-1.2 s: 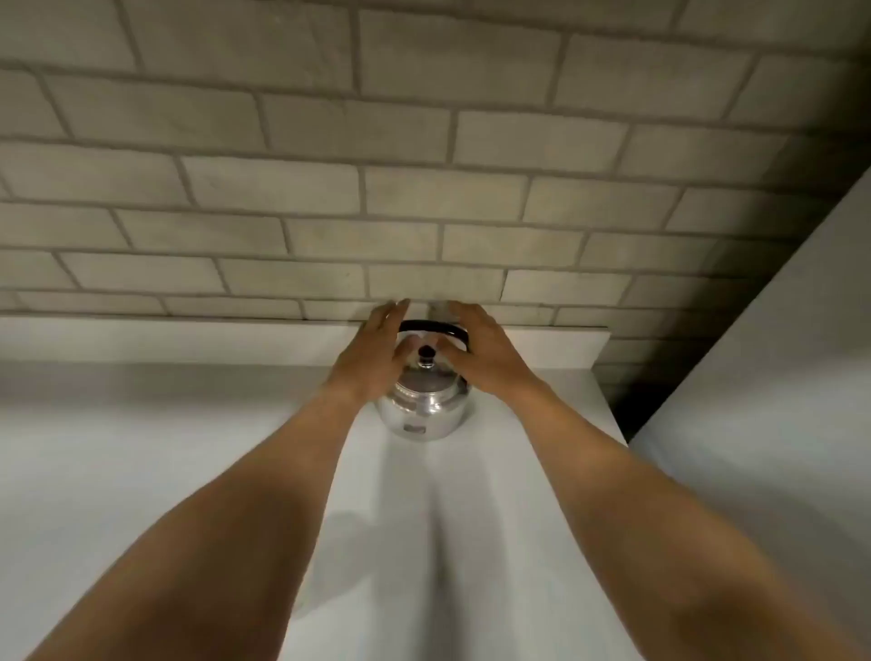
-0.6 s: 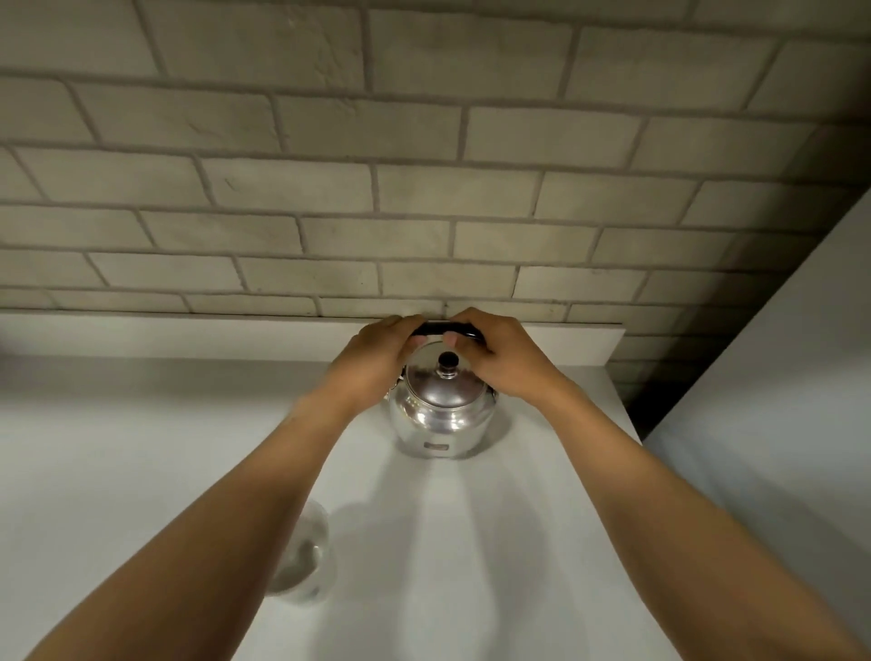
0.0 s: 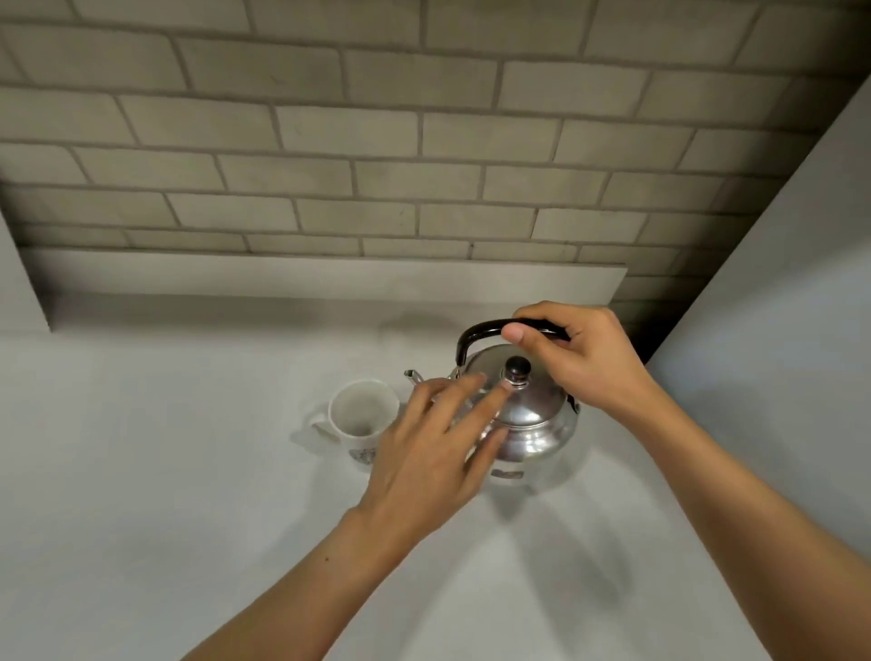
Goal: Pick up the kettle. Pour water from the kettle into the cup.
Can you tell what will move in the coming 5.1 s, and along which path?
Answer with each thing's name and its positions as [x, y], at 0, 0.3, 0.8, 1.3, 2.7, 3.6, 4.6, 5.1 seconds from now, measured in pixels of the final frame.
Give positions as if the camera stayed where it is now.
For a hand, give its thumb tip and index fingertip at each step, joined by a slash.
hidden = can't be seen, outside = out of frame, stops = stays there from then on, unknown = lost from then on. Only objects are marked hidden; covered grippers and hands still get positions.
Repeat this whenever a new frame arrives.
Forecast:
silver kettle with black handle: [514, 406] [516, 427] [497, 393] [499, 373] [517, 359] [513, 348] [506, 346] [491, 379]
left hand: [495, 426]/[496, 384] [517, 456]/[501, 401] [500, 410]/[463, 358] [485, 384]/[448, 341] [485, 367]/[448, 334] [478, 354]/[443, 319] [471, 354]/[438, 322] [482, 386]/[448, 339]
right hand: [508, 325]/[504, 326] [504, 343]/[502, 342] [445, 309]/[452, 303] [395, 311]/[413, 300] [369, 319]/[394, 303] [359, 317]/[385, 297] [348, 317]/[377, 296] [394, 304]/[411, 293]

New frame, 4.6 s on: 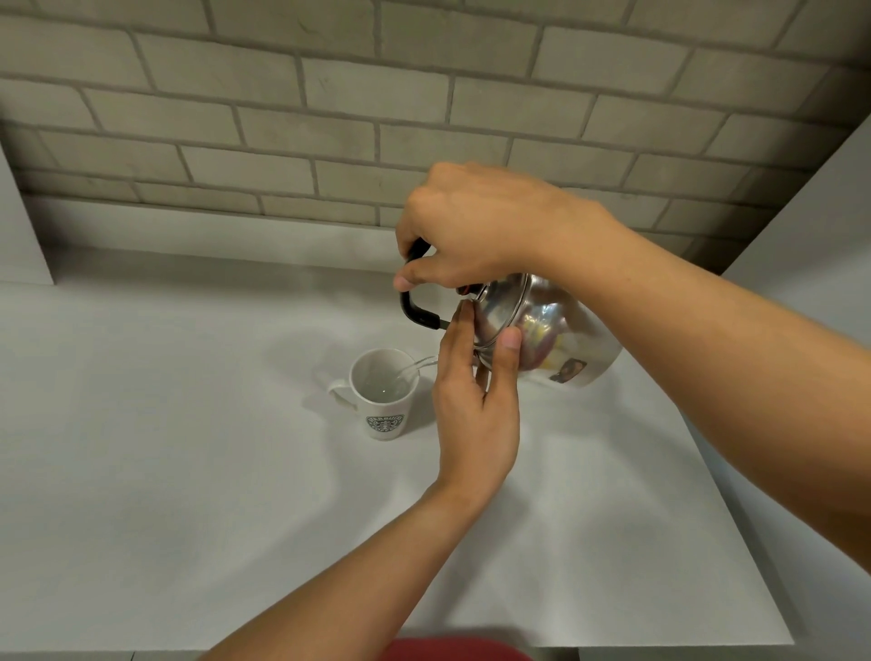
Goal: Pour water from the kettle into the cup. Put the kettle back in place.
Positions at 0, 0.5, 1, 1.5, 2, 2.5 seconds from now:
silver kettle with black handle: [540, 322] [521, 355] [526, 363] [518, 354] [481, 292] [471, 282]
left hand: [508, 326]/[471, 294] [513, 360]/[478, 313] [471, 324]/[460, 305] [484, 289]/[495, 267] [447, 243]/[458, 229] [443, 240]/[451, 230]
right hand: [386, 282]/[413, 264] [434, 271]/[446, 263] [522, 273]/[523, 267] [532, 277]/[523, 273] [529, 244]/[519, 246] [511, 245]/[500, 251]

